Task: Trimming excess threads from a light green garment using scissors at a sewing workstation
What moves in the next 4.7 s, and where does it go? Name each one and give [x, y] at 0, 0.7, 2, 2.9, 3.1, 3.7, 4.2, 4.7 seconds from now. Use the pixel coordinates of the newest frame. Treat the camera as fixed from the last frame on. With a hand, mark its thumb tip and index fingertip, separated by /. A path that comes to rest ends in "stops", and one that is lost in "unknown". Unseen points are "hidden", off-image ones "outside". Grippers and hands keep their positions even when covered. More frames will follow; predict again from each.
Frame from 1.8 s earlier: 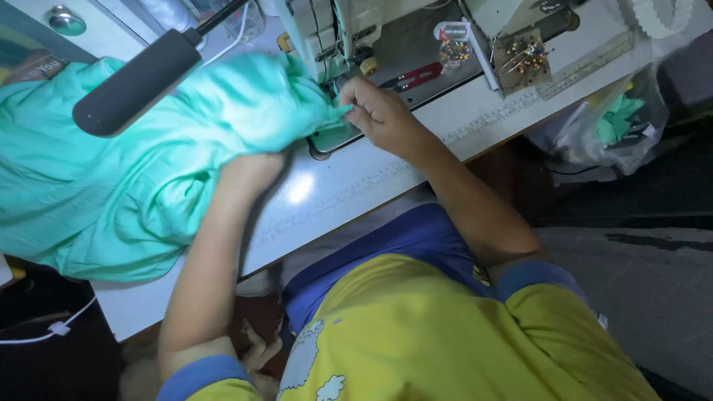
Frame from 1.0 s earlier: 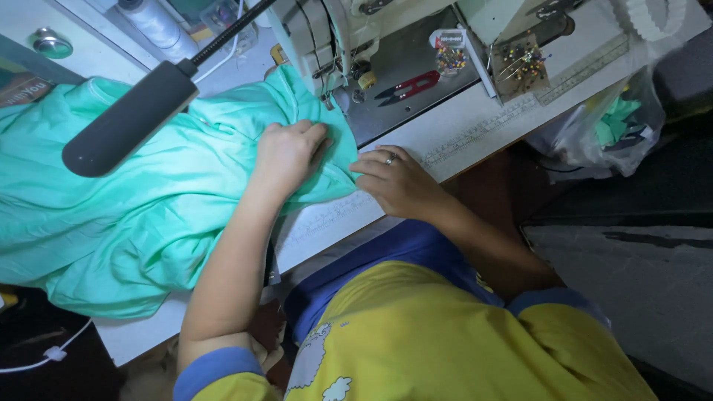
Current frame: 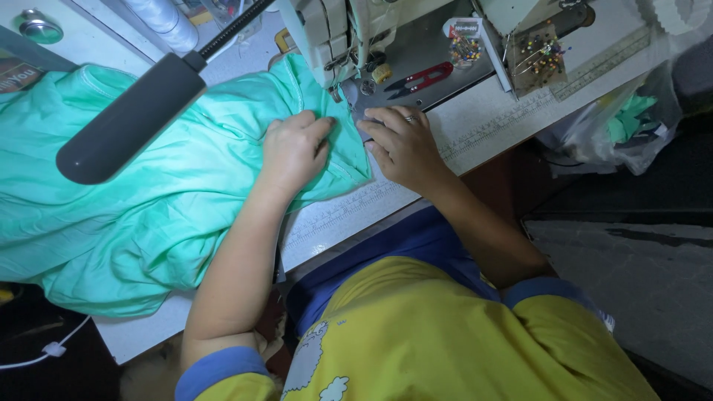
left hand: [323, 136]/[331, 125] [325, 143]/[342, 128] [313, 134]/[318, 129] [292, 106]/[297, 115] [293, 105]/[298, 121] [351, 147]/[346, 144] [333, 161]/[346, 137] [323, 164]/[344, 138]
right hand: [370, 141]/[362, 125] [372, 179]/[358, 165] [357, 122]/[341, 117] [353, 124]/[343, 115] [349, 126]/[342, 115] [363, 129]/[367, 128] [370, 132]/[361, 130] [369, 137]/[356, 130]

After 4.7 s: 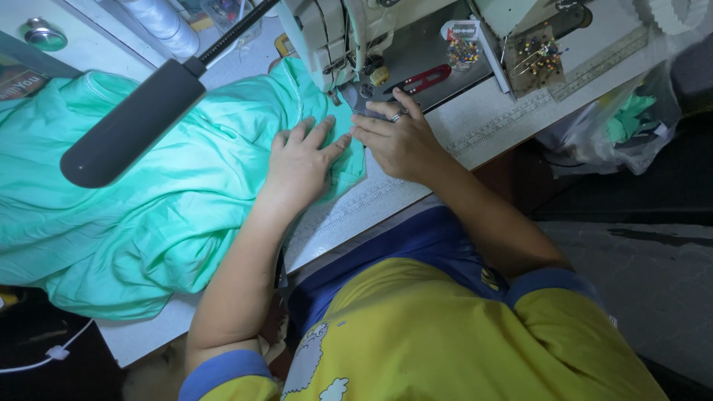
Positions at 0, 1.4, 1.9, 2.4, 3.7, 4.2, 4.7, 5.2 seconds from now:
light green embroidered garment: [169, 192] [162, 194] [165, 200] [168, 198] [170, 191] [162, 193] [133, 197] [139, 206]
left hand: [324, 167]/[345, 141] [319, 180]/[316, 170] [361, 168]/[360, 163] [350, 168]/[353, 138] [340, 154]/[338, 119] [329, 146]/[318, 102] [270, 166]/[275, 150] [253, 273]/[255, 183]
right hand: [370, 140]/[357, 133] [357, 154]/[343, 143] [373, 150]/[367, 151] [375, 151]/[372, 156] [372, 145]/[362, 140] [368, 139]/[356, 128] [353, 156]/[338, 130] [381, 195]/[376, 191]

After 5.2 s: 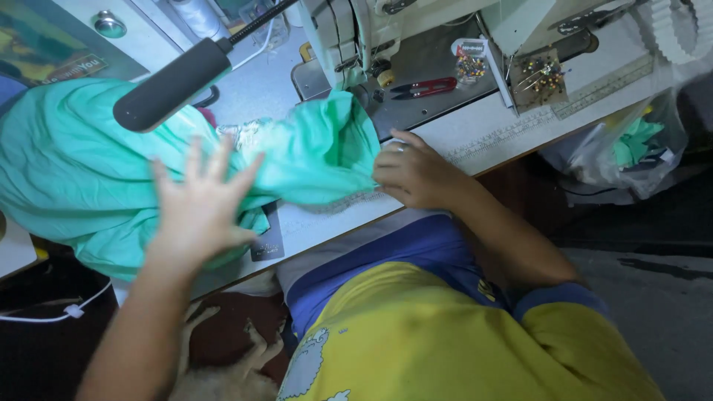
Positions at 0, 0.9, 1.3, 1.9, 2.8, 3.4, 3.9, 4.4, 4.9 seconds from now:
light green embroidered garment: [162, 169] [180, 156] [181, 155] [181, 150] [194, 152] [190, 158] [191, 158] [191, 152] [194, 149]
left hand: [253, 244]/[263, 161] [379, 162]/[379, 156] [324, 141]/[341, 130] [322, 121]/[322, 122] [335, 155]/[350, 140] [334, 156]/[351, 142] [333, 157]/[349, 144] [338, 152]/[344, 134] [341, 146]/[347, 134]
right hand: [378, 187]/[374, 183] [368, 194]/[367, 199] [373, 181]/[363, 175] [369, 159]/[353, 154] [353, 110]/[356, 113] [347, 113]/[351, 113] [339, 150]/[362, 118] [480, 64]/[486, 53] [486, 69]/[479, 65]

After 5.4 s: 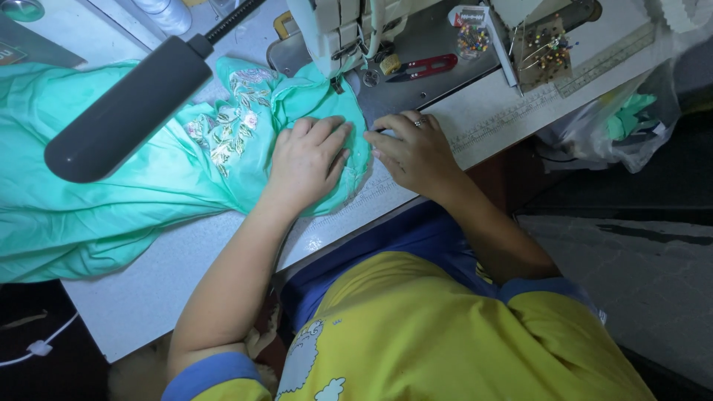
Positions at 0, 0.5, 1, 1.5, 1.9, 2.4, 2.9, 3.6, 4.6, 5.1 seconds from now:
light green embroidered garment: [167, 167] [170, 167] [170, 167] [169, 169] [166, 169] [169, 167] [166, 164] [169, 166] [159, 170] [147, 178]
left hand: [346, 152]/[348, 129] [344, 154]/[348, 131] [345, 153]/[352, 132] [349, 156]/[356, 129] [349, 159]/[356, 133] [348, 156]/[356, 129] [346, 134]/[352, 108] [345, 135]/[352, 111] [308, 115]/[279, 109] [307, 165]/[295, 159]
right hand: [377, 148]/[368, 137] [373, 154]/[360, 152] [383, 147]/[367, 142] [384, 153]/[372, 145] [373, 157]/[365, 151] [378, 157]/[363, 146] [388, 132]/[362, 121] [383, 130]/[360, 124] [376, 113]/[356, 104] [360, 144]/[349, 133]

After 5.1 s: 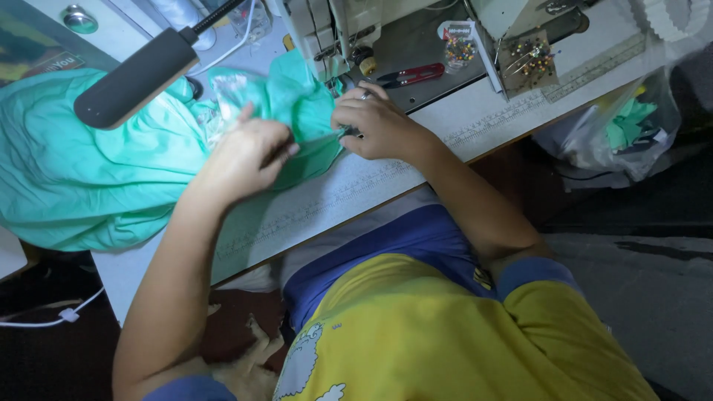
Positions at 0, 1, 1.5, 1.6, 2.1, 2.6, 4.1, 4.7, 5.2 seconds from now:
light green embroidered garment: [158, 156] [177, 155] [176, 156] [175, 156] [178, 156] [181, 153] stops
left hand: [294, 154]/[283, 148] [362, 150]/[360, 135] [333, 147]/[343, 129] [332, 148]/[342, 131] [330, 150]/[337, 135] [331, 143]/[338, 131] [329, 149]/[341, 130] [330, 146]/[342, 128] [329, 133]/[340, 114]
right hand: [344, 139]/[335, 129] [364, 158]/[363, 161] [358, 132]/[355, 130] [346, 118]/[349, 116] [337, 101]/[346, 112] [468, 48]/[467, 41] [357, 148]/[347, 143] [358, 146]/[351, 143] [364, 134]/[349, 127]

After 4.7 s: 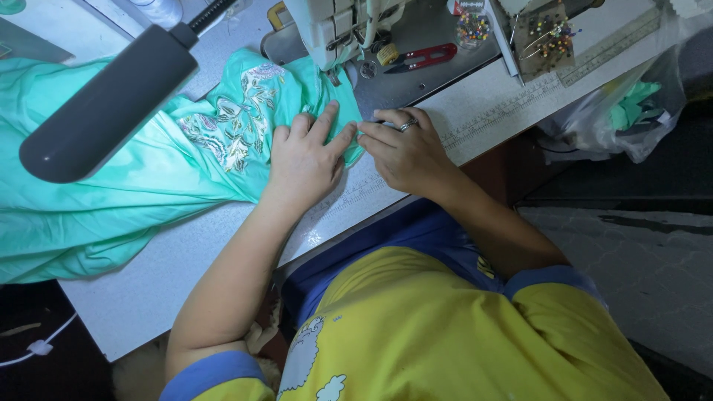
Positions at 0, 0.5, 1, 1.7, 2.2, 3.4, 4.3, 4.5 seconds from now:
light green embroidered garment: [165, 164] [163, 161] [160, 158] [162, 162] [162, 160] [152, 160] stops
left hand: [339, 148]/[353, 127] [337, 131]/[348, 109] [327, 121]/[337, 100] [355, 165]/[362, 164] [369, 169]/[352, 120] [380, 160]/[348, 106] [376, 146]/[344, 96] [376, 149]/[346, 102]
right hand: [372, 147]/[363, 143] [378, 132]/[359, 124] [375, 122]/[353, 110] [365, 124]/[351, 116] [370, 131]/[359, 126] outside outside outside

